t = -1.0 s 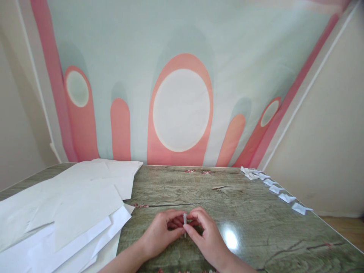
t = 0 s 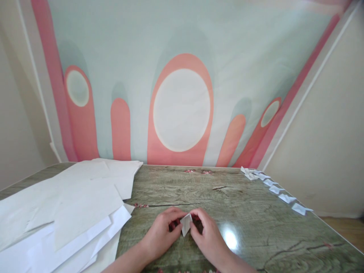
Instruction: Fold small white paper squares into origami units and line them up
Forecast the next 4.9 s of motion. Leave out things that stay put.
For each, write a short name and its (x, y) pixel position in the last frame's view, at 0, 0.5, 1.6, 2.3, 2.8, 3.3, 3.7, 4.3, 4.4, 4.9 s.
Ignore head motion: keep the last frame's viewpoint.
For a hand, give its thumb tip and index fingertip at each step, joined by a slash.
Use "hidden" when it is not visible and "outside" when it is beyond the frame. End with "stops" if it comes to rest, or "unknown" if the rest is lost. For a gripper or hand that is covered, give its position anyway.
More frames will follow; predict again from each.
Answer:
small folded white paper: (186, 224) (185, 228) (189, 228) (187, 228) (191, 224) (193, 228) (193, 228) (191, 229) stops
left hand: (182, 226)/(194, 217) (180, 225)/(189, 223) (183, 231)/(195, 223) (179, 236)/(189, 214) (184, 214)/(190, 214) (188, 221)/(195, 226) (187, 218)/(194, 226) (186, 216)/(191, 226) stops
right hand: (192, 223)/(189, 220) (195, 226)/(183, 223) (196, 223)/(191, 225) (196, 228)/(189, 227) (195, 221)/(190, 221) (192, 226)/(190, 222) (193, 226)/(190, 226) (191, 227)/(187, 226) (191, 227)/(186, 226) (192, 225)/(183, 221)

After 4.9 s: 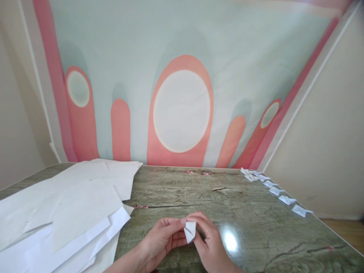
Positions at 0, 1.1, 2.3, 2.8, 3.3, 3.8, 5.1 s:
small folded white paper: (190, 231) (182, 225) (182, 230) (183, 230) (184, 237) (182, 236) (179, 234)
left hand: (186, 220)/(190, 228) (181, 213)/(182, 225) (182, 222)/(184, 214) (175, 227)/(185, 226) (175, 232)/(186, 229) (170, 243)/(181, 222) (174, 235)/(182, 233)
right hand: (191, 227)/(183, 223) (200, 223)/(186, 215) (188, 233)/(184, 232) (188, 231)/(186, 233) (194, 236)/(186, 235) (194, 230)/(186, 226) (187, 235)/(179, 232)

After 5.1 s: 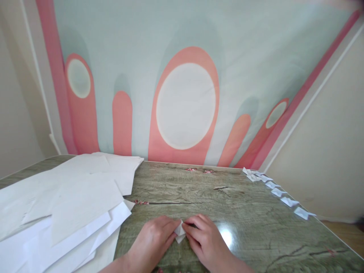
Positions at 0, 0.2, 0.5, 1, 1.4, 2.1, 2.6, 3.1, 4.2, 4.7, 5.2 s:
left hand: (176, 233)/(183, 230) (177, 238)/(184, 237) (177, 237)/(179, 244) (175, 228)/(179, 229) (176, 229)/(182, 227) (179, 234)/(178, 238) (179, 229)/(177, 236) (178, 229)/(180, 231) (187, 253)/(184, 237) (188, 253)/(185, 233) (189, 257)/(185, 234)
right hand: (188, 233)/(180, 230) (188, 236)/(182, 234) (187, 238)/(184, 241) (188, 230)/(187, 238) (189, 231)/(188, 236) (191, 228)/(193, 235) (190, 226)/(193, 232) (189, 224)/(193, 232) (193, 232)/(185, 228) (192, 233)/(185, 228) (192, 236)/(185, 233)

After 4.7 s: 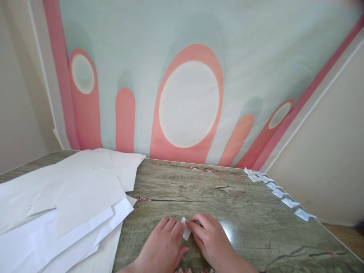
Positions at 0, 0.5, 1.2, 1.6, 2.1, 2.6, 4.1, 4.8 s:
left hand: (189, 249)/(186, 230) (190, 253)/(186, 231) (189, 254)/(185, 233) (189, 252)/(184, 233) (190, 253)/(184, 234) (189, 254)/(185, 234) (178, 239)/(179, 241) (182, 236)/(178, 235)
right hand: (193, 230)/(186, 225) (193, 233)/(186, 230) (195, 233)/(185, 228) (195, 234)/(187, 228) (201, 236)/(191, 229) (206, 232)/(191, 223) (193, 233)/(183, 226) (190, 231)/(185, 232)

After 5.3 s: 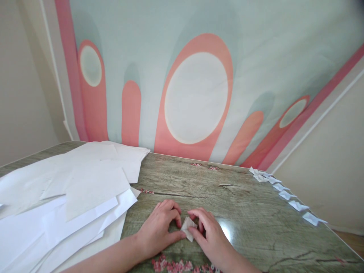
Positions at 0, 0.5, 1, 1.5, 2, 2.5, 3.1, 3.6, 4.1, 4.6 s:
left hand: (185, 235)/(180, 229) (183, 226)/(183, 230) (185, 236)/(188, 217) (178, 226)/(185, 227) (178, 226)/(179, 233) (183, 231)/(182, 236) (182, 225)/(181, 229) (180, 220)/(179, 224) (181, 221)/(179, 224) (183, 224)/(189, 222)
right hand: (194, 229)/(188, 217) (192, 228)/(181, 215) (196, 224)/(190, 221) (195, 229)/(189, 227) (193, 227)/(189, 232) (193, 231)/(191, 235) (192, 227)/(194, 234) (194, 224)/(196, 232) (193, 218)/(197, 229) (194, 220)/(196, 227)

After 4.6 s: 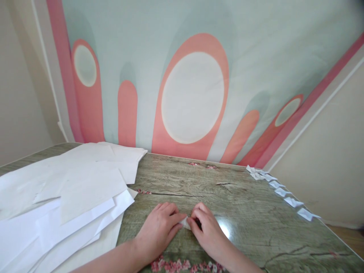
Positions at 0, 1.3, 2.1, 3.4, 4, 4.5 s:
small folded white paper: (185, 223) (184, 223) (184, 223) (185, 221) (186, 208) (186, 207)
left hand: (181, 223)/(187, 221) (181, 234)/(178, 235) (177, 244)/(179, 236) (176, 238)/(180, 226) (169, 224)/(184, 211) (168, 225)/(183, 211)
right hand: (192, 219)/(194, 226) (191, 233)/(187, 238) (189, 240)/(183, 238) (197, 244)/(189, 226) (199, 221)/(190, 213) (201, 220)/(190, 212)

